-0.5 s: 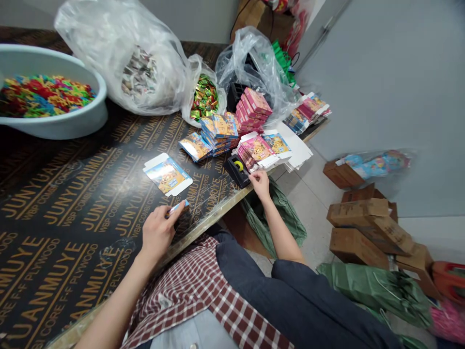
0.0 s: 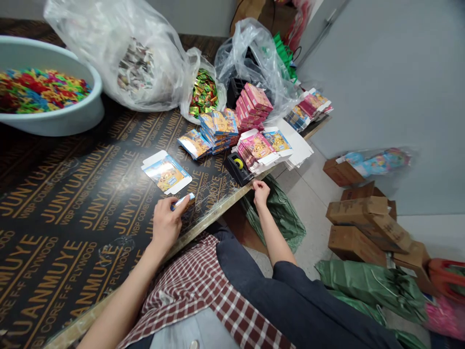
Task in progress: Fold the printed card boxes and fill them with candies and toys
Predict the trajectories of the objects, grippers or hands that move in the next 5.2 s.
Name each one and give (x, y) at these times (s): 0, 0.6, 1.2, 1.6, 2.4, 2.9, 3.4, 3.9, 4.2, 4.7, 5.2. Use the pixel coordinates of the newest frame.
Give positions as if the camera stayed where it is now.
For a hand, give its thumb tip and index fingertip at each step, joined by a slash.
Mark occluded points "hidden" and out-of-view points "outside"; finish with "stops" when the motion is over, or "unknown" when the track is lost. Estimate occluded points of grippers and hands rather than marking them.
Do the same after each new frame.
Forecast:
blue printed card box: (183, 203) (184, 206) (194, 210) (184, 212) (190, 141) (196, 141) stops
blue printed card box: (166, 174) (166, 174) (166, 174) (166, 174) (166, 174) (168, 175) (150, 206) (150, 218) (154, 216) (160, 222) (164, 228)
left hand: (175, 207)/(189, 196) (177, 210)/(185, 202) (190, 215)/(193, 214) (177, 222)/(158, 204) (128, 209)/(113, 198) (126, 208)/(115, 199) (147, 220)/(147, 194) (150, 230)/(164, 209) (153, 223)/(160, 214) (137, 217)/(140, 215) (144, 218)/(144, 216)
right hand: (255, 179)/(254, 183) (193, 206)/(183, 208) (201, 192)/(191, 218) (191, 213)/(184, 216) (182, 150)/(185, 129) (160, 179)/(155, 162) (144, 214)/(152, 193) (157, 221)/(150, 205) (156, 217)/(156, 208) (163, 200)/(161, 204) (161, 206)/(162, 207)

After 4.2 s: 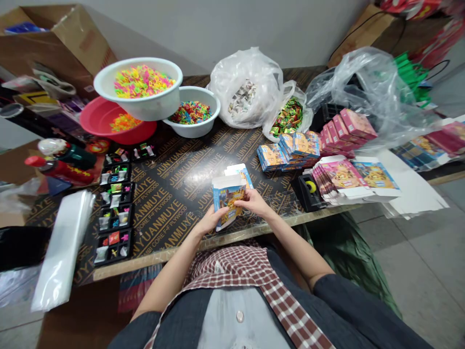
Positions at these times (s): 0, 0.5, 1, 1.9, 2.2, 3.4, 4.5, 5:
blue printed card box: (229, 203) (230, 209) (232, 214) (235, 208) (239, 206) (242, 205) (208, 202) (208, 202)
black tray of candies and toys: (143, 152) (143, 152) (143, 152) (143, 152) (143, 152) (143, 152) (143, 152) (164, 158)
left hand: (229, 207)/(232, 203) (220, 198)/(220, 198) (225, 201)/(224, 200) (234, 204)/(234, 198) (233, 205)/(244, 197) (234, 208)/(243, 199) (160, 181)/(163, 173) (166, 167)/(170, 163)
right hand: (232, 203)/(231, 197) (239, 192)/(235, 196) (237, 197)/(237, 198) (300, 197)/(300, 191) (319, 199)/(318, 201) (248, 205)/(240, 207) (229, 195)/(230, 185) (228, 187)/(227, 178)

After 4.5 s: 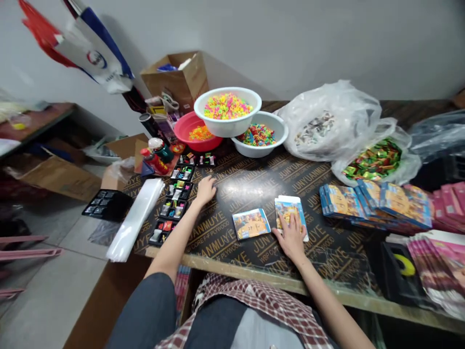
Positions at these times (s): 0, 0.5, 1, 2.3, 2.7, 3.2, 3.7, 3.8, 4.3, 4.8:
blue printed card box: (251, 224) (251, 224) (250, 222) (256, 237) (259, 235) (272, 239) (280, 255) (280, 254) (284, 257) (283, 258)
black tray of candies and toys: (207, 160) (221, 167) (248, 187) (283, 241) (286, 232) (284, 237) (281, 242) (283, 243) hidden hidden
left hand: (214, 188)/(218, 181) (222, 176)/(225, 174) (268, 234)/(266, 214) (265, 254)/(271, 224) (270, 250)/(272, 221) (280, 254)/(281, 224) (271, 235)/(271, 237) (270, 234)/(269, 235) (275, 241)/(273, 236) (280, 246)/(275, 241)
right hand: (275, 225)/(278, 214) (278, 216)/(278, 206) (249, 197)/(249, 173) (277, 254)/(271, 221) (287, 233)/(284, 221) (297, 230)/(280, 224) (290, 237)/(290, 236) (298, 238)/(293, 234) (297, 245)/(297, 241) (292, 244)/(293, 245)

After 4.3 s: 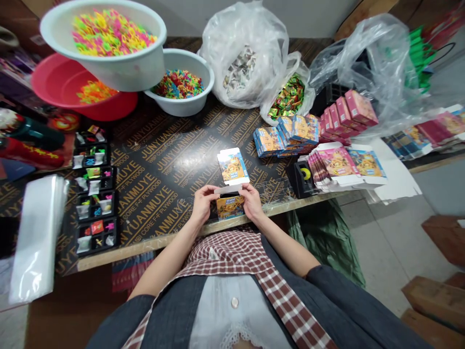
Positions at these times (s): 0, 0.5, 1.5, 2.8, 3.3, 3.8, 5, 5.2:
blue printed card box: (230, 205) (229, 205) (242, 188) (245, 190) (240, 188) (266, 136) (270, 135) (270, 135)
blue printed card box: (233, 167) (233, 167) (233, 167) (233, 167) (233, 167) (233, 167) (229, 183) (232, 178)
left hand: (220, 194)/(218, 191) (224, 197)/(221, 195) (235, 192)/(253, 185) (245, 191)/(246, 191) (234, 185)/(221, 173) (212, 185)/(203, 175) (231, 183)/(230, 181) (223, 176)/(224, 178)
right hand: (238, 190)/(239, 187) (234, 191)/(235, 191) (313, 187)/(312, 186) (256, 189)/(244, 198) (241, 194)/(247, 174) (261, 138)/(265, 131) (229, 178)/(240, 174) (239, 169)/(250, 168)

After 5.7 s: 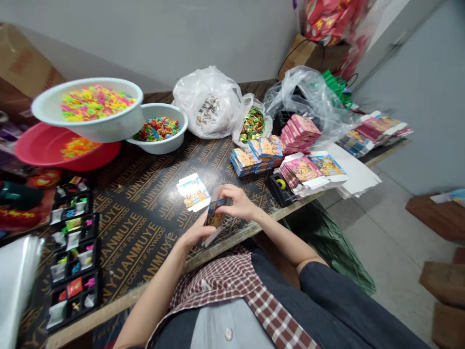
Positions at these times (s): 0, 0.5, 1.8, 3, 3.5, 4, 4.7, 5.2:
blue printed card box: (214, 217) (207, 212) (213, 217) (229, 208) (230, 208) (229, 207) (214, 237) (182, 229)
left hand: (213, 223)/(216, 201) (214, 219)/(211, 213) (208, 222)/(207, 219) (217, 209)/(231, 200) (221, 210)/(229, 200) (227, 210)/(230, 206) (221, 228)/(220, 214) (187, 218)/(189, 217)
right hand: (214, 209)/(225, 204) (216, 213)/(213, 207) (218, 215)/(217, 214) (296, 200)/(296, 203) (255, 207)/(251, 206) (231, 209)/(228, 213) (227, 220)/(217, 222) (121, 282)/(101, 273)

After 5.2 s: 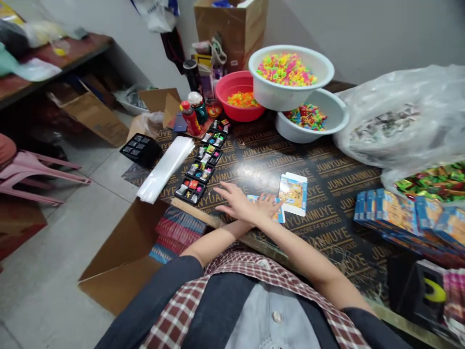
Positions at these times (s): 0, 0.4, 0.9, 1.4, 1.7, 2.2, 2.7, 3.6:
blue printed card box: (266, 208) (266, 209) (264, 208) (243, 198) (273, 210) (292, 227) (292, 221) (307, 236)
black tray of candies and toys: (190, 190) (188, 190) (192, 192) (278, 203) (313, 222) (321, 242) (321, 226) (310, 226)
left hand: (275, 204)/(274, 204) (277, 216)/(281, 203) (275, 223)/(281, 203) (267, 212)/(273, 193) (270, 220)/(285, 198) (293, 242)/(312, 219) (300, 237)/(313, 212) (302, 224)/(300, 217)
right hand: (219, 205)/(215, 189) (189, 201)/(186, 182) (195, 204)/(193, 181) (279, 223)/(281, 189) (314, 240)/(321, 207) (320, 253)/(315, 217) (329, 228)/(323, 226) (327, 228)/(323, 218)

